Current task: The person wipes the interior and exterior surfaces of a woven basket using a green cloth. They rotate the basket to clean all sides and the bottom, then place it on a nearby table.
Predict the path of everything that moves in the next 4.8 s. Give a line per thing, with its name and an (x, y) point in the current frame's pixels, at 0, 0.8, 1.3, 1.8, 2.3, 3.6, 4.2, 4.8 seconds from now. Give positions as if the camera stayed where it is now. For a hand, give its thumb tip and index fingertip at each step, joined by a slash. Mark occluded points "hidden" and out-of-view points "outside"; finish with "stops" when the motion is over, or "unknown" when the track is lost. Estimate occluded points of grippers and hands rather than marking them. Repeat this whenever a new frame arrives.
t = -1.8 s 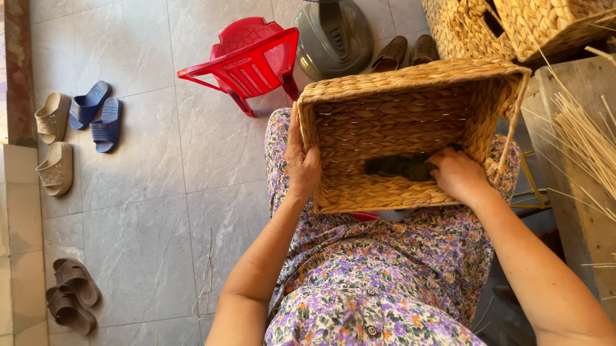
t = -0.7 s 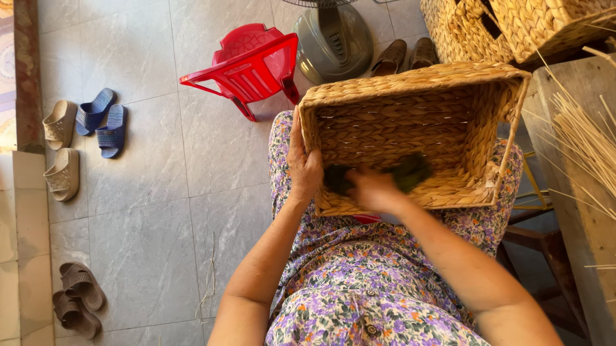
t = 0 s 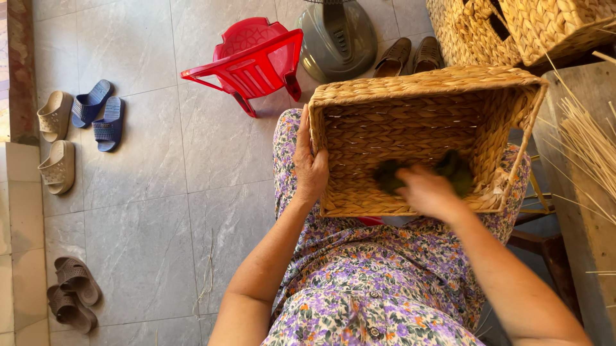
green cloth: (424, 175) (413, 175) (406, 174) (377, 175) (421, 169) (381, 136) (436, 125) (428, 127)
right hand: (399, 193)/(400, 173) (382, 187)/(384, 170) (412, 185)/(415, 170) (347, 192)/(346, 175) (423, 186)/(424, 169) (347, 147)/(343, 125) (430, 131)/(434, 108) (431, 115)/(422, 98)

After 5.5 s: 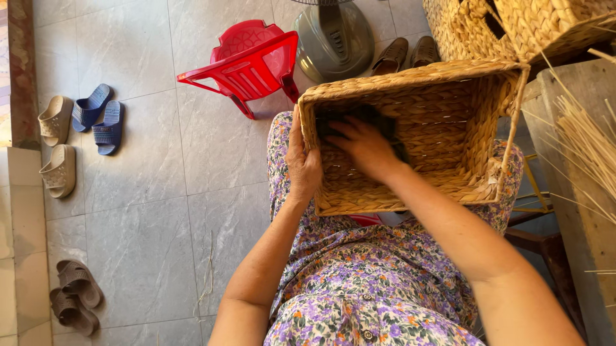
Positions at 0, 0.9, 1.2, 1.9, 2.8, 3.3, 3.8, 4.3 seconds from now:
green cloth: (364, 132) (369, 163) (422, 154) (410, 154) (436, 134) (385, 129) (412, 137) (431, 132)
left hand: (313, 142)/(298, 106) (311, 146)/(297, 107) (313, 150)/(298, 106) (312, 151)/(297, 107) (317, 153)/(302, 110) (314, 155)/(298, 112) stops
right hand: (349, 148)/(330, 137) (358, 179)/(345, 163) (422, 167)/(421, 142) (416, 161)/(407, 142) (446, 118)/(456, 94) (382, 120)/(373, 96) (386, 119)/(377, 95) (440, 116)/(437, 83)

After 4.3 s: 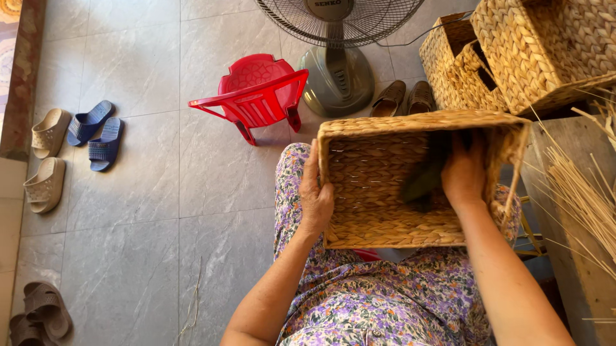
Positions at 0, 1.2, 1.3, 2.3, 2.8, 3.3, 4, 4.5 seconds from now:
green cloth: (435, 171) (393, 173) (410, 173) (412, 190) (393, 191) (407, 195) (388, 167) (421, 168)
right hand: (444, 157)/(443, 127) (401, 167)/(386, 144) (427, 167)/(414, 140) (432, 187)/(421, 163) (382, 197)/(378, 170) (428, 195)/(417, 171) (382, 174)/(363, 155) (410, 163)/(409, 136)

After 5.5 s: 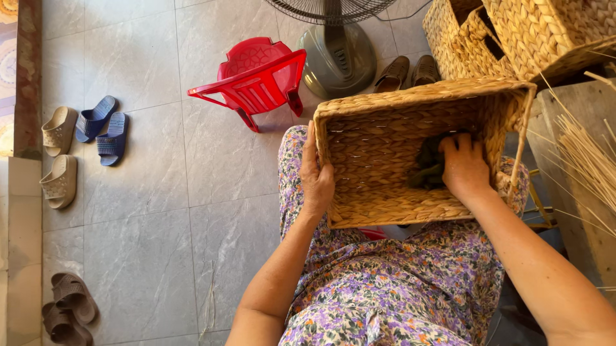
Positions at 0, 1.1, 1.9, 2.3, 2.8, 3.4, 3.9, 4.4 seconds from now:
rectangular woven basket: (420, 153) (419, 151) (420, 146) (427, 139) (403, 142) (397, 143) (391, 144) (392, 146)
green cloth: (436, 161) (403, 174) (419, 170) (484, 145) (379, 199) (411, 183) (378, 202) (395, 192)
left hand: (325, 162)/(312, 122) (323, 160)/(310, 120) (325, 170)/(310, 136) (317, 148)/(321, 98) (353, 101)/(414, 53) (339, 105)/(391, 58) (339, 106)/(392, 62) (337, 108)/(385, 65)
right hand: (452, 162)/(441, 145) (418, 181)/(404, 169) (447, 178)/(438, 160) (516, 155)/(533, 131) (386, 194)/(386, 173) (416, 182)/(418, 163) (362, 211)/(352, 197) (387, 204)/(381, 195)

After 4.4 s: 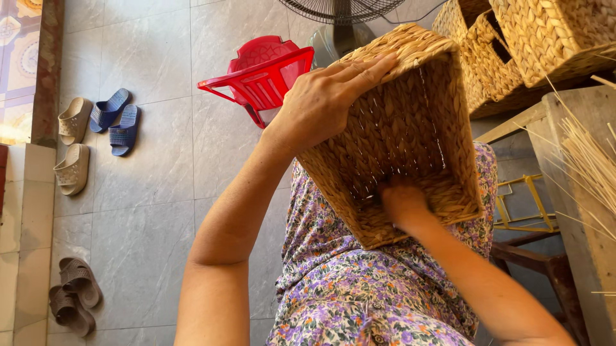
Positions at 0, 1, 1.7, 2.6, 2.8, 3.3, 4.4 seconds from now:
rectangular woven basket: (395, 135) (402, 136) (401, 135) (401, 138) (397, 138) (409, 154) (405, 162)
green cloth: (399, 190) (391, 196) (392, 197) (421, 180) (399, 189) (429, 192) (386, 219)
left hand: (345, 95)/(392, 52) (338, 94)/(383, 51) (336, 93)/(380, 49) (332, 86)/(377, 48) (336, 88)/(382, 50) (340, 103)/(374, 85) (332, 107)/(349, 98)
right hand: (391, 201)/(385, 192) (398, 205)/(390, 194) (390, 208)/(384, 192) (430, 181)/(430, 170) (402, 197)/(403, 186) (436, 193)/(437, 187) (384, 222)/(379, 206)

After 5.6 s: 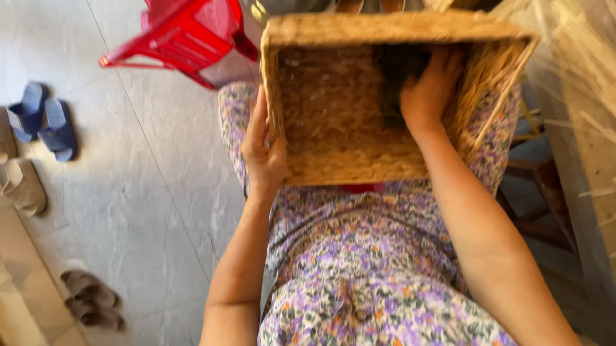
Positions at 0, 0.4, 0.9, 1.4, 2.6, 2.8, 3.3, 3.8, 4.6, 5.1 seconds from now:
rectangular woven basket: (385, 99) (381, 98) (380, 98) (381, 102) (384, 99) (391, 102) (376, 90) (373, 75) (337, 89) (372, 44)
green cloth: (402, 79) (322, 83) (383, 80) (346, 111) (394, 92) (349, 101) (345, 125) (415, 87) (445, 66) (465, 55)
left hand: (277, 124)/(259, 89) (281, 117)/(264, 84) (282, 117)/(264, 83) (283, 120)/(262, 89) (283, 123)/(268, 88) (283, 132)/(269, 89) (276, 123)/(280, 114) (284, 104)/(289, 92) (322, 90)/(325, 81) (368, 87)/(376, 78)
right hand: (412, 79)/(429, 42) (322, 103)/(309, 94) (379, 114)/(378, 91) (361, 124)/(353, 115) (404, 98)/(409, 76) (337, 123)/(332, 105) (357, 131)/(345, 115) (437, 93)/(430, 60) (462, 69)/(461, 42) (481, 62)/(485, 36)

